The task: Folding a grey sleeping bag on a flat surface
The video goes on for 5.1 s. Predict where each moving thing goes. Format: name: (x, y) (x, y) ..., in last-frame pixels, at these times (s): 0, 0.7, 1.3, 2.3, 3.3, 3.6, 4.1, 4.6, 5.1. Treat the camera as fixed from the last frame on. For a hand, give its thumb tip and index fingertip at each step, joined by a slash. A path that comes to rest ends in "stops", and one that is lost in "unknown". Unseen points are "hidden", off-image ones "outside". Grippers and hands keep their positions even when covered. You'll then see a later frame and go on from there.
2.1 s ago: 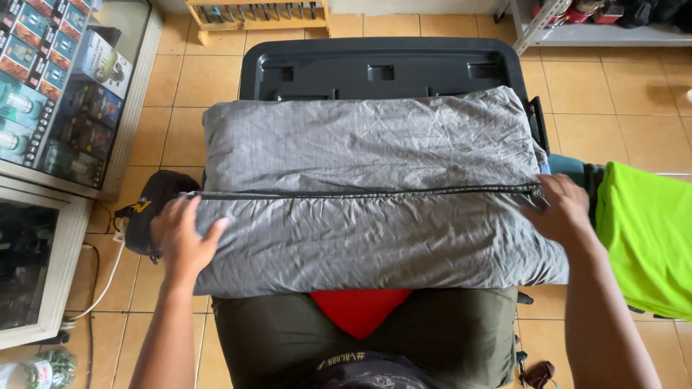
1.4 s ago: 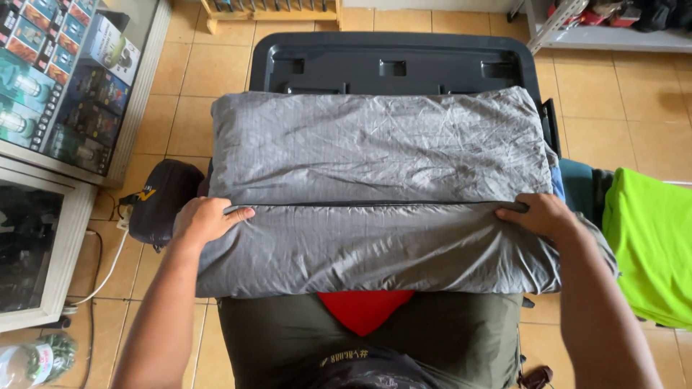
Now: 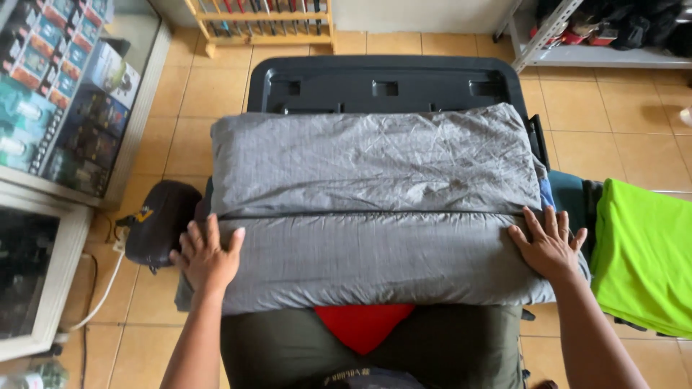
grey sleeping bag: (376, 212) (372, 209) (379, 212) (373, 230) (373, 239) (369, 237) (366, 240) (359, 236) (365, 233)
left hand: (239, 228)/(211, 216) (333, 179)/(323, 153) (261, 148)/(259, 113) (227, 181)/(224, 170) (210, 222)/(209, 219) (207, 212)/(205, 215) (271, 165)/(272, 148) (387, 205)/(356, 177) (383, 213)/(356, 178)
right hand: (510, 224)/(527, 206) (428, 180)/(437, 155) (489, 157)/(486, 108) (511, 187)/(505, 170) (522, 222)/(521, 205) (521, 211)/(528, 206) (515, 206)/(518, 207) (528, 221)/(528, 211) (355, 181)/(363, 160)

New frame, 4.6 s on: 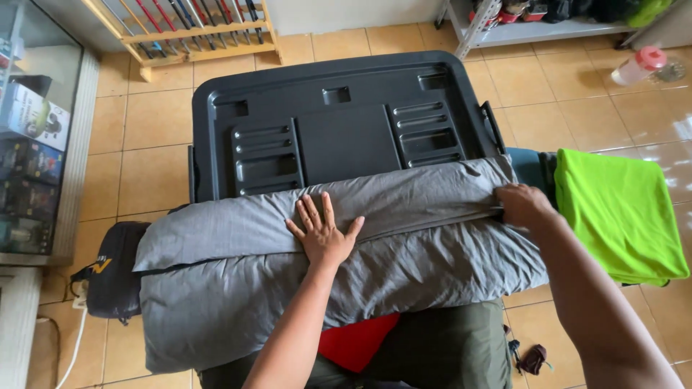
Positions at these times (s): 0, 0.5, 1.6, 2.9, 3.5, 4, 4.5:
grey sleeping bag: (337, 253) (343, 250) (370, 245) (360, 253) (357, 255) (357, 254) (345, 254)
left hand: (360, 219)/(323, 195) (358, 226)/(324, 196) (322, 190)/(294, 180) (218, 225)/(174, 232) (218, 224)/(173, 232) (234, 223)/(189, 217) (370, 239)/(348, 212)
right hand: (498, 208)/(496, 198) (324, 199)/(328, 177) (449, 188)/(482, 171) (292, 231)/(304, 199) (481, 194)/(508, 179) (476, 192)/(505, 169) (370, 240)/(380, 211)

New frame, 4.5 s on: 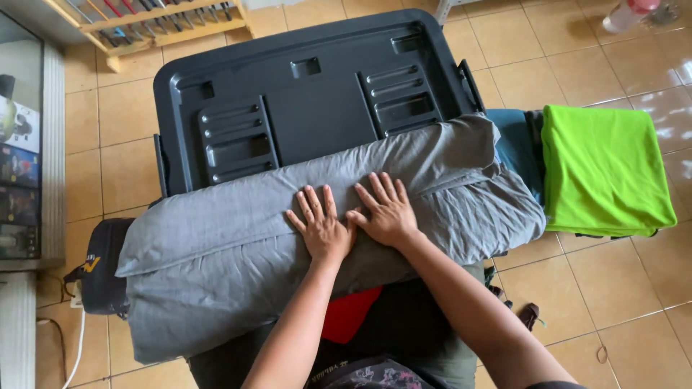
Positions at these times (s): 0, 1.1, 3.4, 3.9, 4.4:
grey sleeping bag: (327, 230) (333, 228) (366, 111) (365, 116) (303, 146)
left hand: (350, 213)/(326, 187) (178, 242)/(149, 249) (266, 105)/(234, 88) (255, 88)/(238, 67) (289, 126)/(269, 106)
right hand: (350, 214)/(359, 184) (442, 186)/(459, 159) unknown

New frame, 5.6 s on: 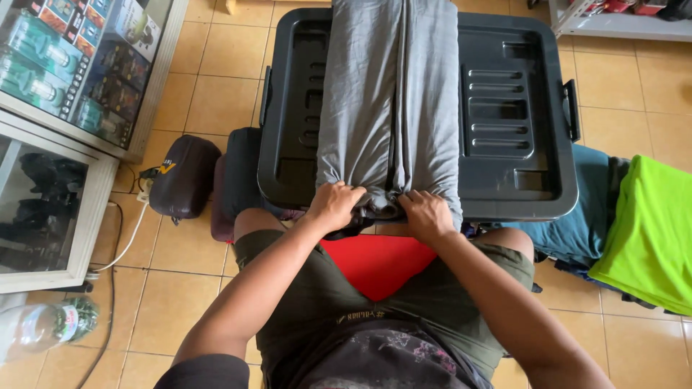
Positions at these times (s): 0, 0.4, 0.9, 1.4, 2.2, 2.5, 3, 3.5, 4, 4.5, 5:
grey sleeping bag: (391, 113) (388, 114) (388, 104) (390, 104) (391, 102) (389, 95) (389, 101) (390, 104) (385, 101) stops
left hand: (346, 206)/(358, 198) (359, 199)/(367, 174) (370, 212)/(386, 156) (387, 183)/(378, 187) (396, 159)/(378, 164) (394, 176)/(387, 145) (376, 194)/(389, 171) (354, 207)/(349, 158) (348, 208)/(344, 189) (377, 202)/(384, 163) (374, 200)/(375, 183)
right hand: (393, 226)/(403, 202) (419, 204)/(405, 194) (422, 200)/(414, 192) (420, 201)/(412, 193) (407, 209)/(403, 169) (411, 206)/(400, 167) (411, 209)/(401, 155) (404, 208)/(411, 175) (412, 214)/(418, 186) (416, 202)/(411, 190) (430, 204)/(420, 158)

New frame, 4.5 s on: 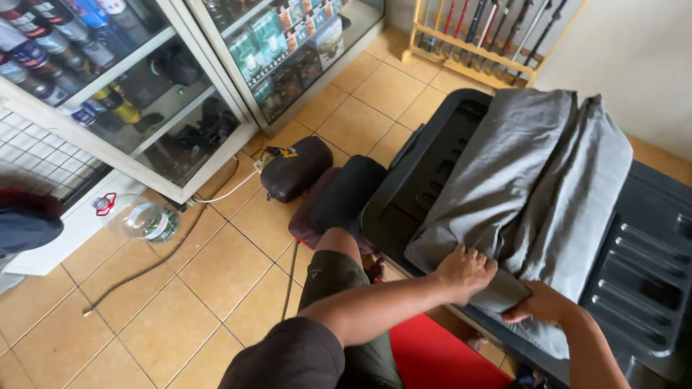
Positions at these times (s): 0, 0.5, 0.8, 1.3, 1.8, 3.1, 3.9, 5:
grey sleeping bag: (524, 211) (530, 209) (533, 211) (519, 202) (522, 220) (517, 224) (518, 217) (522, 214)
left hand: (464, 295)/(492, 264) (468, 296)/(477, 279) (470, 298)/(488, 265) (428, 264)/(444, 245) (417, 294)/(429, 275) (449, 322)/(467, 294) (458, 316)/(473, 292) (469, 280)/(464, 278)
right hand: (505, 321)/(504, 304) (517, 332)/(533, 281) (514, 333)/(532, 282) (508, 328)/(527, 279) (515, 363)/(515, 311) (512, 353)/(503, 290) (501, 335)/(491, 284) (530, 347)/(519, 294)

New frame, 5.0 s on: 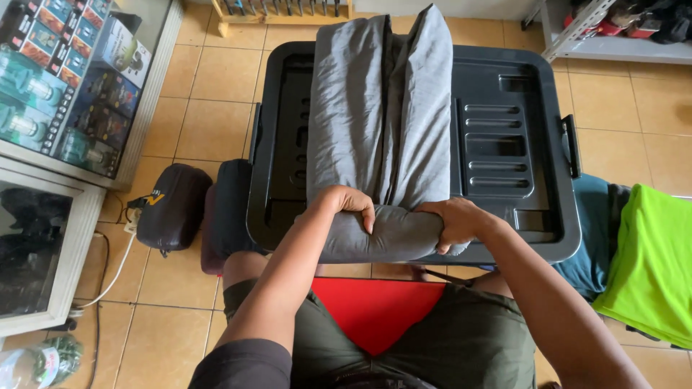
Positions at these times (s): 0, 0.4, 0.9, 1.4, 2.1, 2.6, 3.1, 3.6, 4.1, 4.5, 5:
grey sleeping bag: (381, 146) (381, 143) (380, 140) (381, 135) (382, 142) (380, 138) (381, 134) (391, 168) (389, 163) stops
left hand: (369, 231)/(367, 229) (372, 220)/(371, 218) (377, 248)/(381, 180) (378, 237)/(372, 195) (333, 240)/(338, 183) (330, 234)/(338, 184) (328, 223)/(343, 178) (334, 246)/(343, 215) (335, 228)/(347, 190) (398, 254)/(402, 181) (395, 250)/(399, 183)
right hand: (442, 255)/(415, 215) (440, 245)/(417, 204) (436, 240)/(415, 198) (387, 252)/(376, 183) (418, 246)/(422, 183) (429, 253)/(418, 191) (430, 235)/(417, 177) (451, 255)/(426, 206) (450, 234)/(420, 208) (443, 229)/(427, 196) (438, 237)/(450, 229)

